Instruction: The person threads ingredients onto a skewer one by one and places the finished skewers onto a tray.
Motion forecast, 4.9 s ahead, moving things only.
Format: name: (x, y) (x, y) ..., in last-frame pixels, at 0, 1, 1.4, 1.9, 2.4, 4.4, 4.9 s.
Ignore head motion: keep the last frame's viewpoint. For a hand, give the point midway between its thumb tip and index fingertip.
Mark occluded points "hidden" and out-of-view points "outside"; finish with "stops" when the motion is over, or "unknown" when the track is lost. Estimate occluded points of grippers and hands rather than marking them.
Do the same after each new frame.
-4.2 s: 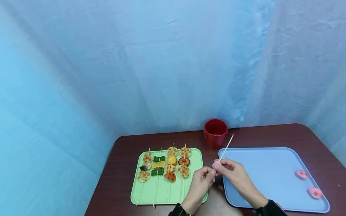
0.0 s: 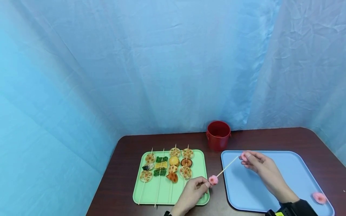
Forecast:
wooden skewer: (215, 179) (215, 180) (215, 180) (215, 179) (216, 177) (206, 174) (206, 174)
pink ball with red spots: (214, 180) (213, 182) (213, 181) (215, 180) (216, 178) (206, 174) (206, 174)
pink ball with red spots: (245, 157) (239, 155) (234, 159) (228, 163) (221, 168) (211, 166) (211, 166)
left hand: (211, 185) (211, 187) (212, 186) (213, 185) (215, 183) (205, 180) (205, 180)
right hand: (245, 152) (239, 152) (233, 155) (228, 160) (221, 167) unknown

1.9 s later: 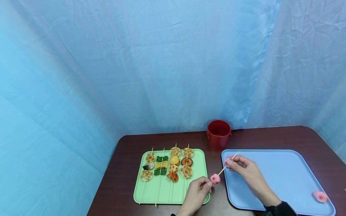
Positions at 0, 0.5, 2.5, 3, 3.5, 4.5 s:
wooden skewer: (216, 178) (216, 176) (206, 174) stops
pink ball with red spots: (215, 179) (216, 177) (206, 174) stops
pink ball with red spots: (229, 163) (221, 168) (211, 166) stops
pink ball with red spots: (321, 196) (321, 196) (321, 196) (316, 192) (313, 189) (263, 168)
left hand: (214, 184) (215, 182) (206, 179) stops
right hand: (228, 159) (221, 166) unknown

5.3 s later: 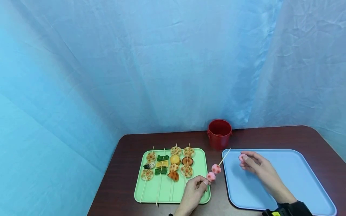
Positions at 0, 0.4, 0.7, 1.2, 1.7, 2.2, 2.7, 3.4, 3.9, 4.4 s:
wooden skewer: (211, 177) (212, 178) (213, 179) (213, 179) (213, 178) (213, 178) (213, 178) (214, 176) (208, 177) (199, 173)
pink ball with red spots: (211, 177) (213, 178) (213, 179) (213, 179) (214, 177) (214, 177) (214, 177) (215, 175) (210, 175) (200, 170)
pink ball with red spots: (216, 169) (218, 170) (219, 171) (219, 171) (219, 170) (220, 170) (220, 170) (220, 167) (212, 166) (201, 161)
pink ball with red spots: (243, 158) (242, 153) (240, 149) (237, 149) (233, 154) (232, 156) (232, 156) (225, 160) (214, 158) (201, 153)
left hand: (210, 183) (211, 184) (212, 184) (212, 184) (212, 183) (212, 183) (213, 183) (214, 181) (210, 182) (203, 176)
right hand: (243, 153) (242, 149) (240, 146) (238, 146) (233, 150) (232, 153) (232, 153) (225, 157) (225, 156) (232, 156)

